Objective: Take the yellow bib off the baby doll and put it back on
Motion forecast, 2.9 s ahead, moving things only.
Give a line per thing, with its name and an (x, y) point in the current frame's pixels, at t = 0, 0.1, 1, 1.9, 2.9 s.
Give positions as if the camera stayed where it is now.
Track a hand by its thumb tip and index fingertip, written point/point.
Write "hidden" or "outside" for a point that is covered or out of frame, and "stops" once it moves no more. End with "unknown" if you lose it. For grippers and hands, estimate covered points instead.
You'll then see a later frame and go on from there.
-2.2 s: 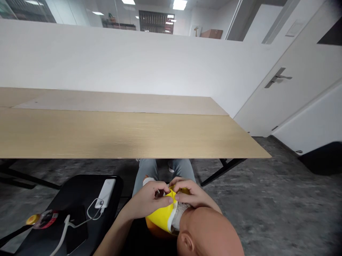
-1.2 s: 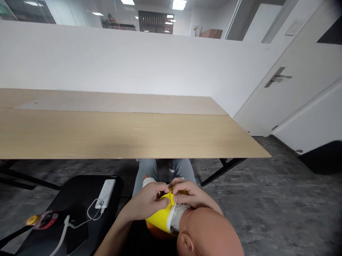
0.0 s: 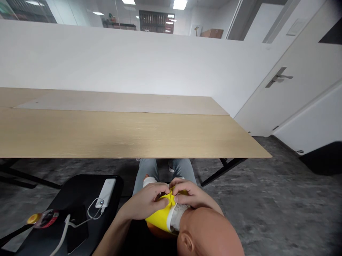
right hand: (174, 202)/(173, 201) (174, 202)/(173, 201) (175, 198)/(174, 199) (175, 212)/(176, 197) (175, 195)/(175, 196)

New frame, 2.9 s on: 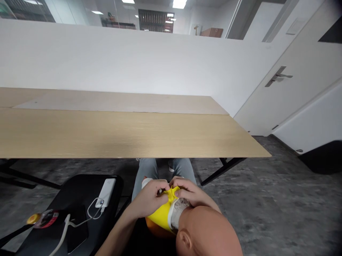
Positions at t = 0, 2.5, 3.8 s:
baby doll in white outfit: (185, 219) (178, 209) (181, 142)
yellow bib with orange pocket: (161, 215) (157, 219) (176, 170)
left hand: (165, 197)/(167, 199) (171, 203)/(171, 201) (174, 128)/(171, 131)
right hand: (175, 195)/(175, 195) (180, 169)/(185, 179) (193, 128)/(194, 133)

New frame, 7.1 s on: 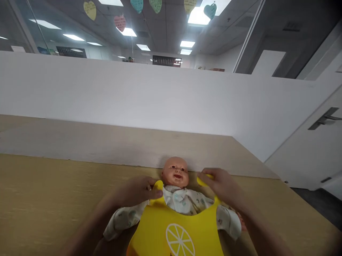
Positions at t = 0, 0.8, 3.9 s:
yellow bib with orange pocket: (176, 233) (175, 218) (173, 223)
left hand: (159, 198)/(158, 195) (157, 172)/(155, 170) (161, 186)/(164, 182)
right hand: (198, 172)/(203, 184) (191, 156)/(191, 159) (184, 178)/(182, 174)

